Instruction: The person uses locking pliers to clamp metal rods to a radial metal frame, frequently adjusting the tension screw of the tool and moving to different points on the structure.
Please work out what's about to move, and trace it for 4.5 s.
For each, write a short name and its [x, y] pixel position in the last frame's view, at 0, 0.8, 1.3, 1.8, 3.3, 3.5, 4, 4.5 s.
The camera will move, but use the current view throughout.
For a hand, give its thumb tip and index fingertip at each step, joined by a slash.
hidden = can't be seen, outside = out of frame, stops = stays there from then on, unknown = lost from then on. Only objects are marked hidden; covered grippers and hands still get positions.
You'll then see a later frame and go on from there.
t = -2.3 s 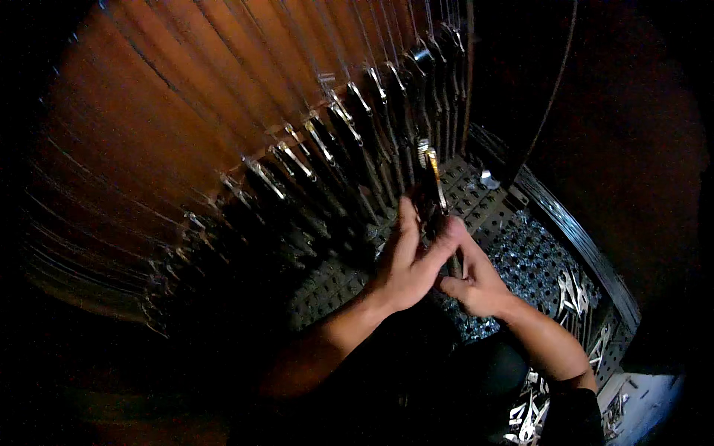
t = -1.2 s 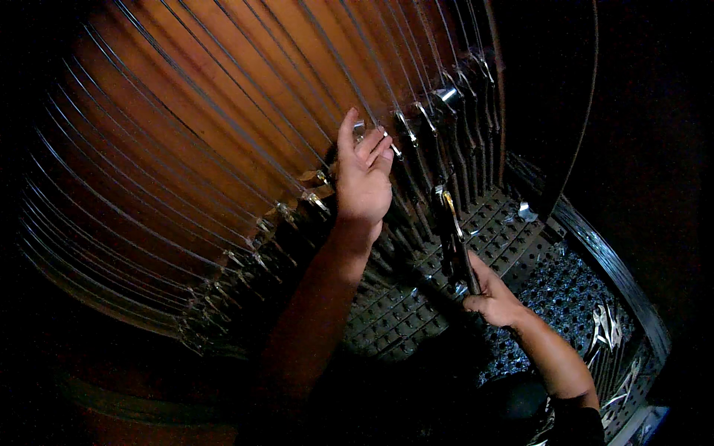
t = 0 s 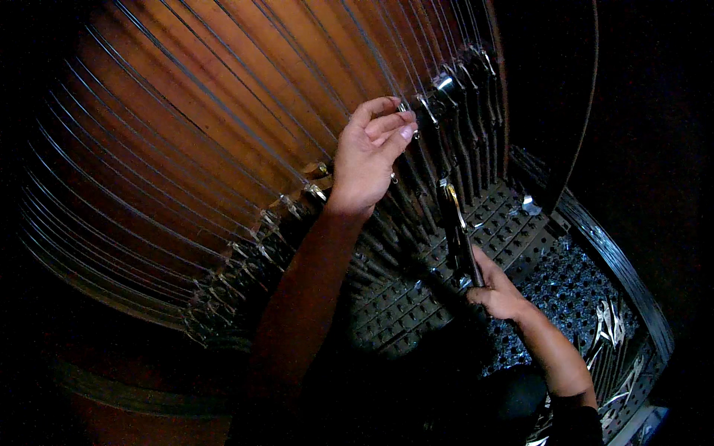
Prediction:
locking pliers with yellow stain: [456, 223] [441, 199] [419, 187] [422, 188] [410, 188] [411, 186] hidden hidden
left hand: [408, 128]/[396, 100] [396, 118]/[398, 112] [391, 133]/[393, 130] [391, 134]/[393, 132] [444, 213]/[425, 192] [444, 213]/[427, 192] [442, 196]/[430, 190] [446, 206]/[428, 187]
right hand: [467, 297]/[460, 243] [449, 264]/[449, 220] [434, 252]/[429, 208] [440, 254]/[431, 208] [422, 228]/[420, 203] [416, 227]/[419, 204] [411, 215]/[408, 201] [428, 199]/[427, 188]

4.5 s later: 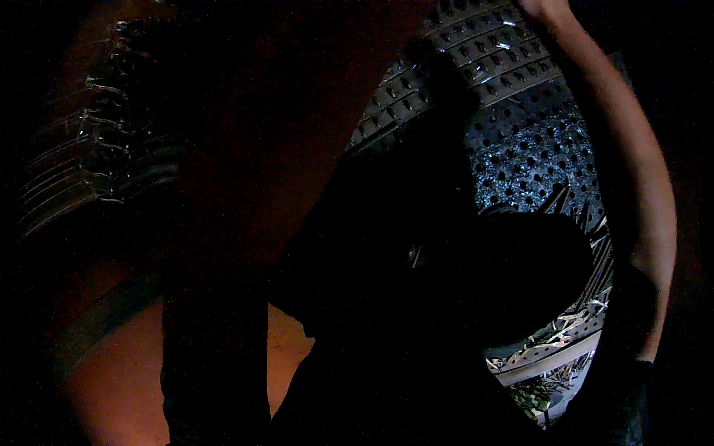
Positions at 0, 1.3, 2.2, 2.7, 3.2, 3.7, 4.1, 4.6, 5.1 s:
silver locking pliers: hidden hidden hidden [557, 254] [596, 253] [640, 112] [591, 29] outside hidden
right hand: outside [498, 260]/[494, 251] [493, 284]/[503, 282] [533, 254]/[543, 251] [584, 251]/[590, 251] [612, 229]/[622, 220] [621, 141]/[620, 132] [624, 130]/[624, 113] [650, 142]/[609, 159]

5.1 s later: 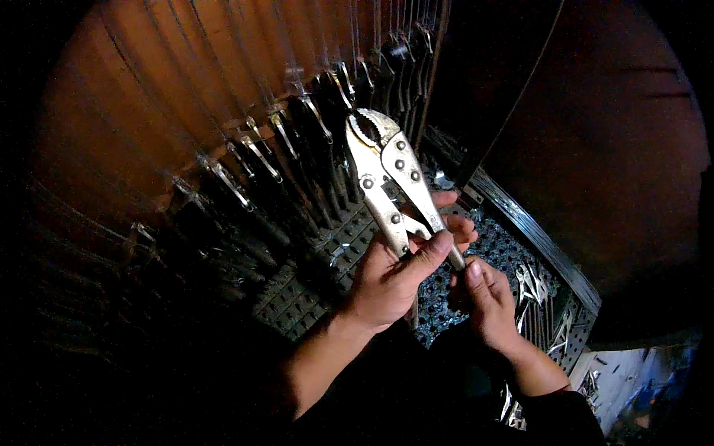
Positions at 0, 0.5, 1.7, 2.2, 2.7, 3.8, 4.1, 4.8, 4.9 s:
silver locking pliers: [393, 187] [360, 203] [364, 214] [343, 224] [363, 215] [353, 226] [391, 215] [387, 211] [393, 205]
left hand: [443, 236]/[449, 197] [425, 248]/[422, 256] [380, 283]/[408, 238] [414, 280]/[414, 227] [402, 278]/[413, 228] [429, 300]/[429, 287] [434, 298]/[432, 295] [422, 273]/[435, 223] [431, 260]/[437, 218]
right hand: [470, 264]/[455, 286] [438, 299]/[425, 306] [449, 288]/[442, 325] [429, 304]/[422, 306] [451, 278]/[446, 316] [432, 320]/[446, 323] [453, 304]/[459, 309] [470, 283]/[447, 313] [468, 290]/[446, 289]

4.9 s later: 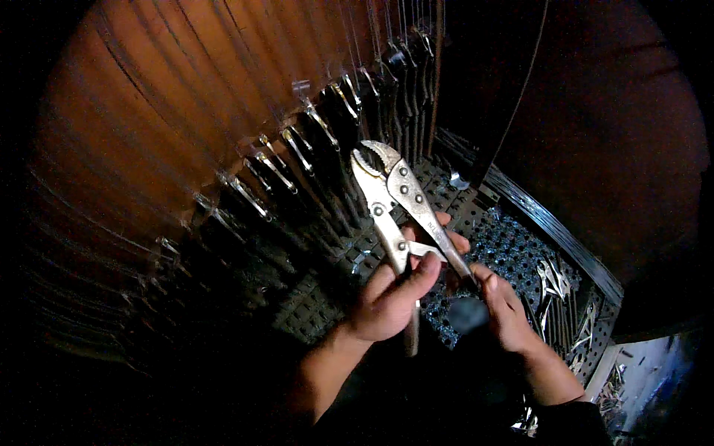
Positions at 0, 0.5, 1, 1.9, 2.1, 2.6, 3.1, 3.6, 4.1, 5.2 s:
silver locking pliers: [399, 207] [410, 159] [402, 155] [389, 164] [391, 162] [393, 158] [391, 161] [392, 161] [385, 156] [366, 142]
left hand: [436, 257]/[442, 217] [452, 186]/[422, 177] [369, 107]/[327, 96] [378, 93]/[366, 93] [385, 94]/[373, 95] [377, 95]/[371, 96] [380, 103]/[375, 102] [382, 104]/[376, 104] [422, 172]/[385, 143] [359, 163]/[344, 158]
right hand: [478, 286]/[459, 286] [424, 245]/[420, 187] [410, 215]/[405, 178] [401, 220]/[397, 190] [402, 220]/[399, 189] [401, 200]/[398, 184] [399, 207]/[398, 182] [397, 205]/[400, 185] [393, 204]/[396, 184] [407, 241]/[410, 225]

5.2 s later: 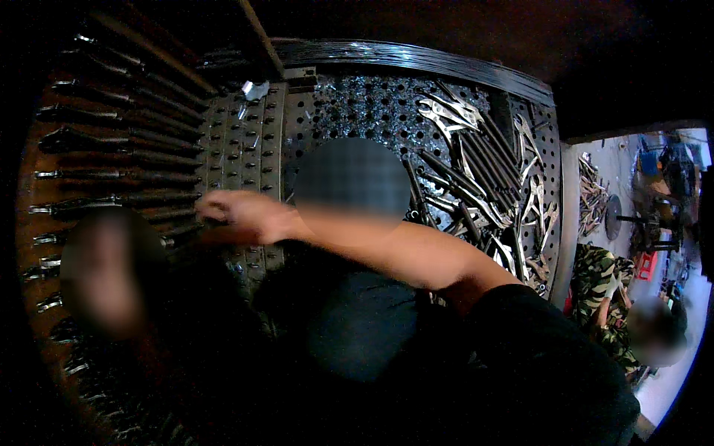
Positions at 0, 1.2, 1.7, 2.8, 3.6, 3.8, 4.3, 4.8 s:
tarnished locking pliers: hidden [355, 113] [130, 368] [157, 380] outside [140, 427] [130, 425] [155, 443]
left hand: [104, 239]/[99, 243] [186, 278]/[159, 253] [146, 377]/[137, 323] [198, 409]/[165, 377] outside/[183, 411] [208, 445]/[176, 397] outside/[155, 410] outside/[168, 426]
right hand: [207, 251]/[203, 221] [370, 125]/[372, 92] [194, 394]/[112, 345] [230, 384]/[210, 369] outside/[211, 442] [226, 438]/[209, 420] [224, 431]/[219, 414] [210, 424]/[252, 432]

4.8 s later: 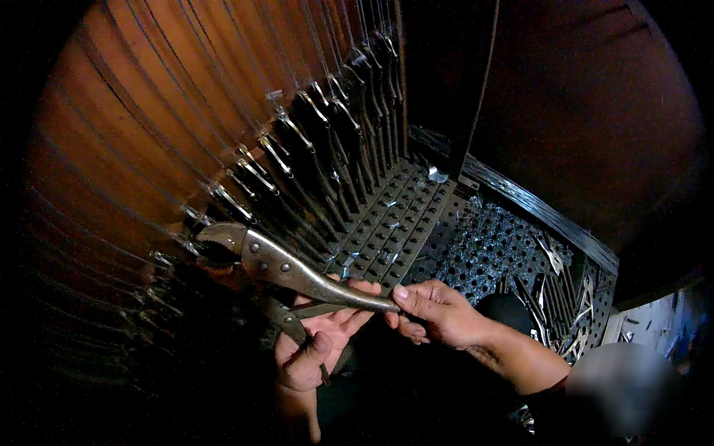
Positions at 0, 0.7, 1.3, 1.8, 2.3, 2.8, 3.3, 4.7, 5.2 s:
tarnished locking pliers: [281, 277] [282, 270] [270, 258] [250, 269] [244, 276] [249, 276] [249, 277] [292, 261] [299, 262]
left hand: [327, 336]/[338, 273] [328, 301]/[345, 266] [304, 290]/[323, 251] [283, 292]/[299, 249] [276, 293]/[290, 250] [276, 296]/[290, 251] [280, 295]/[292, 251] [311, 289]/[344, 283] [339, 294]/[349, 302]
right hand: [397, 289]/[392, 330] [390, 303]/[379, 309] [379, 305]/[382, 296] [376, 303]/[380, 308] [375, 315]/[379, 285] [379, 302]/[381, 314] [379, 318]/[386, 283] [376, 320]/[379, 312] [374, 342]/[377, 328]

